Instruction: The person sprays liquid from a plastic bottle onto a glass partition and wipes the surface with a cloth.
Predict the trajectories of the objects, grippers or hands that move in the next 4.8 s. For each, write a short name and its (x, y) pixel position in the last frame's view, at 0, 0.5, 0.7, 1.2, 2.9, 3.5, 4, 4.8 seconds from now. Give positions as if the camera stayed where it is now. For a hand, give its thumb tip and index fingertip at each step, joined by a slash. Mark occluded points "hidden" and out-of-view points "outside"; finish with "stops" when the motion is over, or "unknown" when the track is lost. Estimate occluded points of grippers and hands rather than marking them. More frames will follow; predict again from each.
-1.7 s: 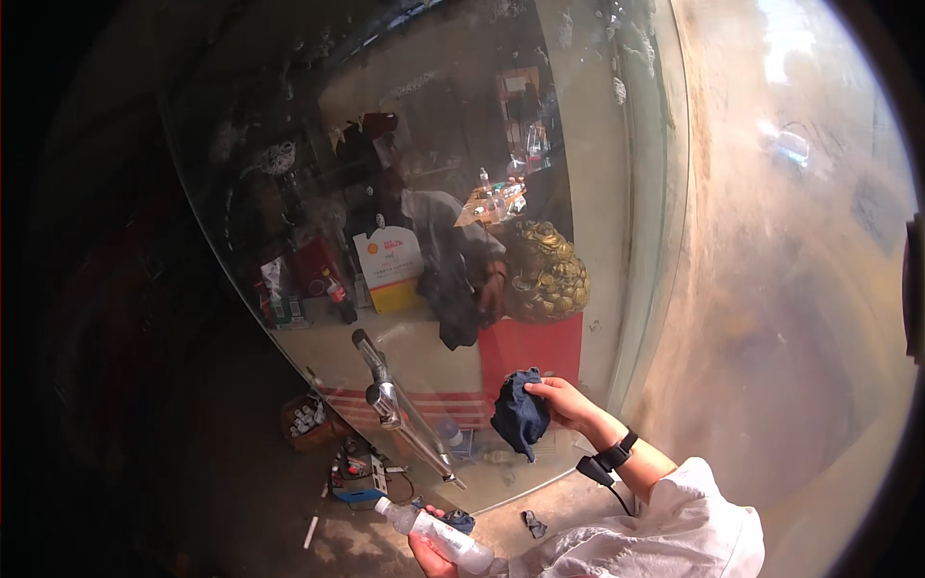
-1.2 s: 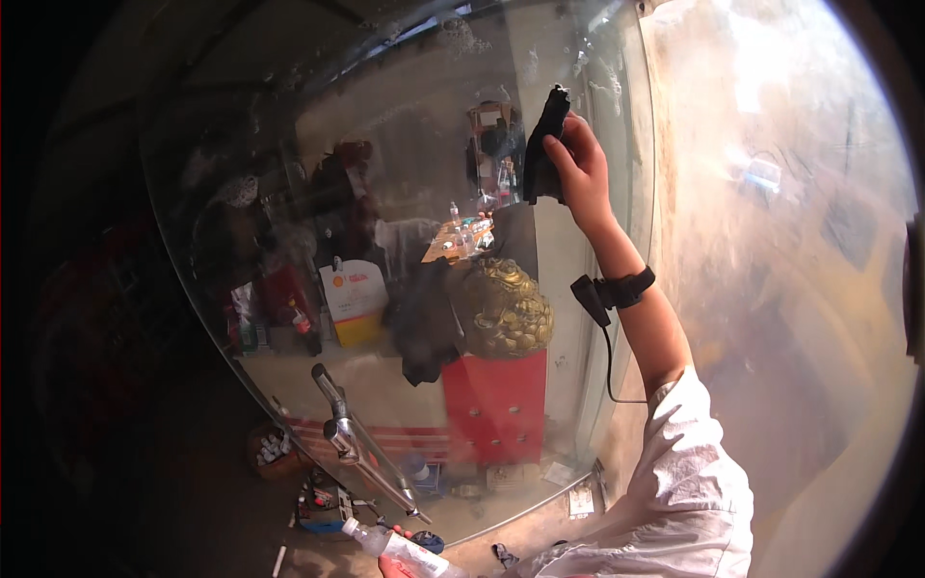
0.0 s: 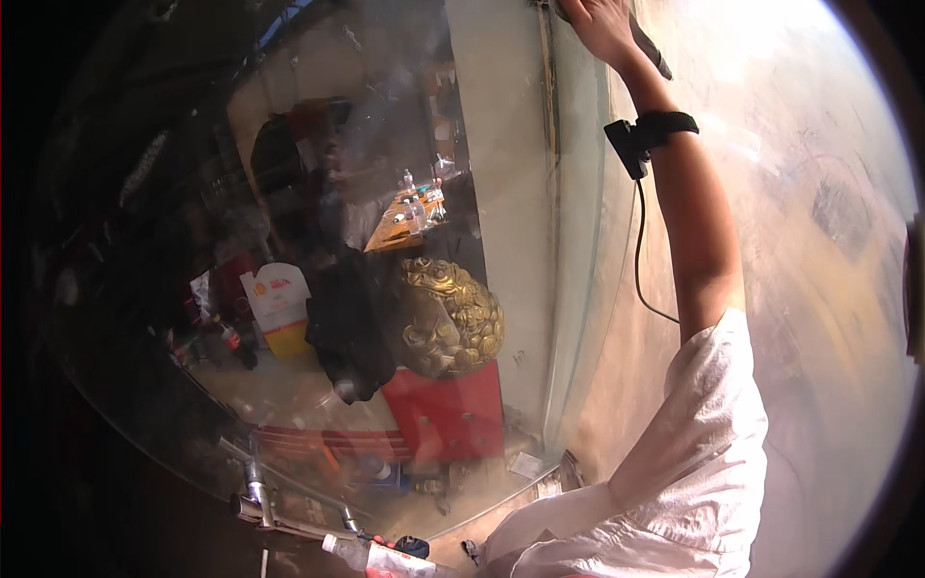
clear plastic bottle with white cap: (384, 559) (387, 551) (392, 548) (397, 535) (395, 509) (375, 507) (405, 515) outside
dark blue-grey cloth: (636, 32) (585, 100) (660, 52) (627, 139) hidden outside outside (161, 30)
left hand: (381, 565)/(369, 548) (391, 559)/(367, 541) (371, 549)/(374, 522) (384, 538)/(381, 513) (385, 517)/(397, 506) (392, 514)/(395, 499) (403, 531)/(400, 511) outside/(346, 562)
right hand: outside (535, 133)/(554, 60) outside (598, 126)/(635, 93) outside outside (329, 15)/outside unknown

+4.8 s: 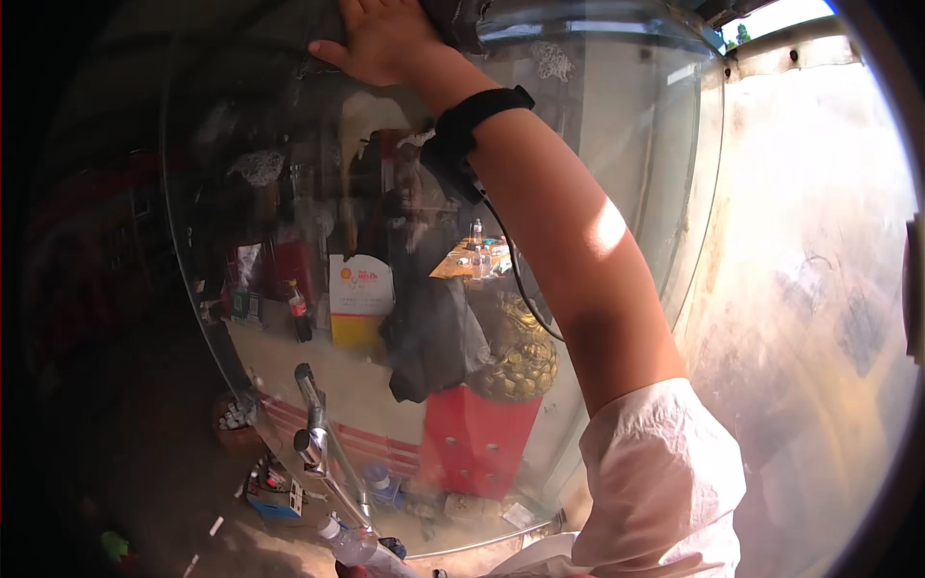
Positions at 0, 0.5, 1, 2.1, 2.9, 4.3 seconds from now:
clear plastic bottle with white cap: (369, 555) outside outside (313, 564) outside outside
dark blue-grey cloth: (448, 20) (653, 95) (309, 117) outside (210, 31) (205, 118)
left hand: (357, 550)/(366, 536) outside/(325, 563) (338, 571)/(344, 551) (309, 577)/(312, 562) outside/(321, 577) outside
right hand: (326, 37)/outside (625, 78)/(664, 71) (257, 157)/(256, 87) (240, 3)/outside (197, 26)/outside (180, 152)/(171, 92)

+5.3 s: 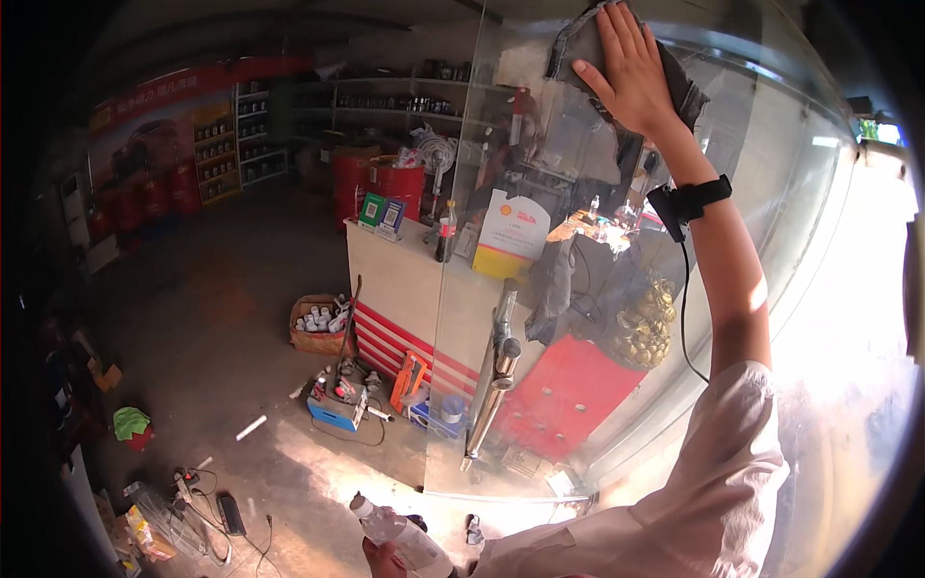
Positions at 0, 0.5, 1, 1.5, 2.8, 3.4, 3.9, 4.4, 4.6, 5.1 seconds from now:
clear plastic bottle with white cap: (403, 539) (437, 538) hidden hidden (327, 494) (341, 499) (331, 517) (377, 513) (381, 525) (359, 533)
dark blue-grey cloth: (629, 72) (592, 153) outside (519, 8) (511, 14) (507, 65) (490, 143) (474, 217) (518, 91) (495, 180)
left hand: (391, 538)/(379, 520) (420, 541)/(419, 514) unknown
right hand: (578, 60)/(607, 7) (546, 173)/(568, 104) (477, 4)/outside (458, 9)/outside (448, 24)/outside (444, 88)/(485, 25) outside (455, 252)/(437, 190) (453, 119)/(458, 49) (444, 196)/(473, 140)

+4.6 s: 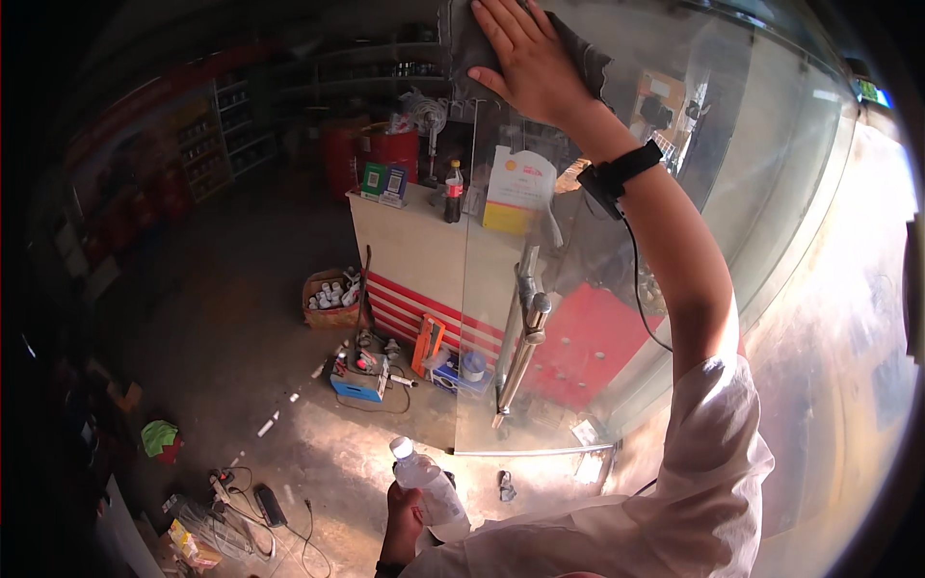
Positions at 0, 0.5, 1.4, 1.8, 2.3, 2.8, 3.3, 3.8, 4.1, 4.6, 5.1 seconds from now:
clear plastic bottle with white cap: (429, 491) (410, 503) (415, 476) (409, 455) (390, 462) (411, 468) (394, 475) (405, 482) (405, 489) (461, 468) (451, 465)
dark blue-grey cloth: (535, 51) (516, 138) outside outside outside outside outside outside (684, 19) (567, 146) (681, 96)
left hand: (419, 494)/(421, 468) (394, 505)/(396, 479) (400, 463)/(402, 442) (398, 444)/(401, 427) (397, 444)/(400, 426) (394, 457)/(395, 439) (381, 468)/(381, 449) (386, 477)/(386, 457) (394, 485)/(393, 466) (454, 467)/(448, 448) (427, 458)/(442, 445)
right hand: (470, 82)/(470, 12) (467, 158)/(489, 101) (471, 2)/outside outside outside outside outside outside outside (546, 180)/(521, 121) (632, 73)/(655, 27)

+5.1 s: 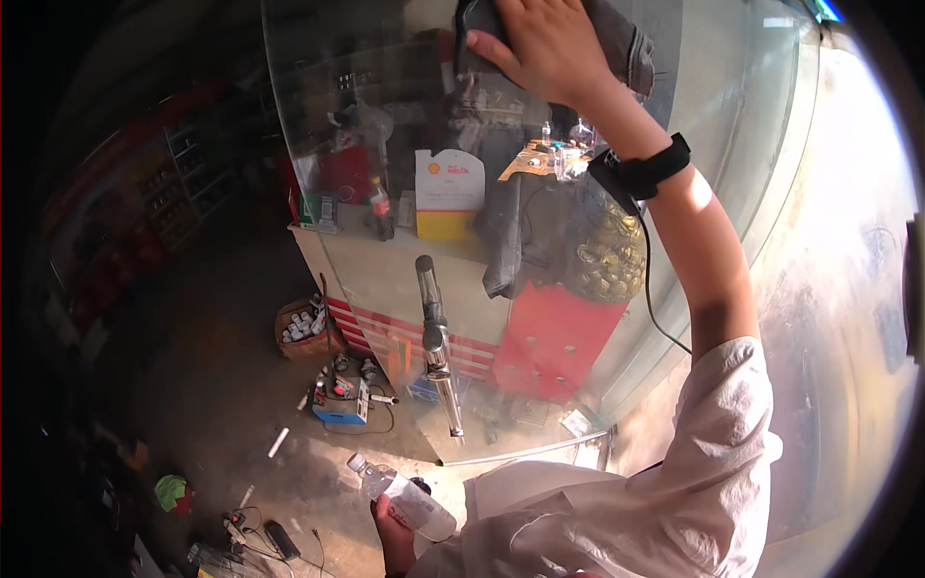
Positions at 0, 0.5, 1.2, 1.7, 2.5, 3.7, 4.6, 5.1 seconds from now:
clear plastic bottle with white cap: (403, 499) (434, 492) (468, 506) (428, 513) (436, 492) (517, 482) (491, 496) (499, 500)
dark blue-grey cloth: (556, 43) (501, 110) (529, 311) (568, 277) (634, 217) (719, 136) (729, 123) (740, 108)
left hand: (377, 494)/(392, 479) (417, 490)/(421, 465) (449, 505)/(451, 482) (404, 508)/(412, 489) (427, 482)/(432, 459) (498, 483)/(497, 461) (473, 494)/(475, 474) (482, 496)/(482, 476)
right hand: (477, 36)/outside (470, 141)/(453, 69) (508, 338)/(489, 297) outside (595, 228)/(610, 182) (684, 136)/(708, 102) (697, 103)/(732, 88) (714, 79)/(747, 68)

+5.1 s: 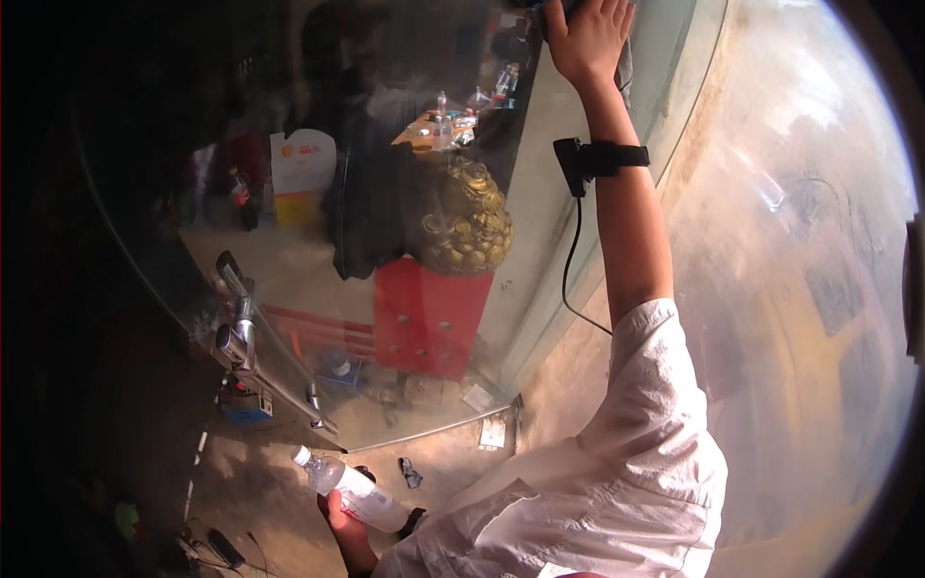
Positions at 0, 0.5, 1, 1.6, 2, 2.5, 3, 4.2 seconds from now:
clear plastic bottle with white cap: (351, 490) (364, 495) (308, 535) (203, 509) (171, 448) (175, 428) (202, 429) (193, 391)
dark blue-grey cloth: (593, 36) (482, 188) (375, 163) (258, 371) (177, 399) (172, 390) (226, 417) (212, 384)
left hand: (331, 487)/(333, 465) (357, 501)/(346, 478) (303, 541)/(290, 521) (191, 513)/(196, 482) (159, 453)/(166, 432) (162, 415)/(173, 413) (193, 420)/(201, 423) (183, 382)/(203, 380)
right hand: (552, 4)/outside (435, 195)/(497, 144) (326, 177)/(382, 108) (272, 377)/(261, 346) (187, 384)/(178, 389) (166, 385)/(164, 384) (299, 371)/(309, 373) (263, 418)/(266, 419)

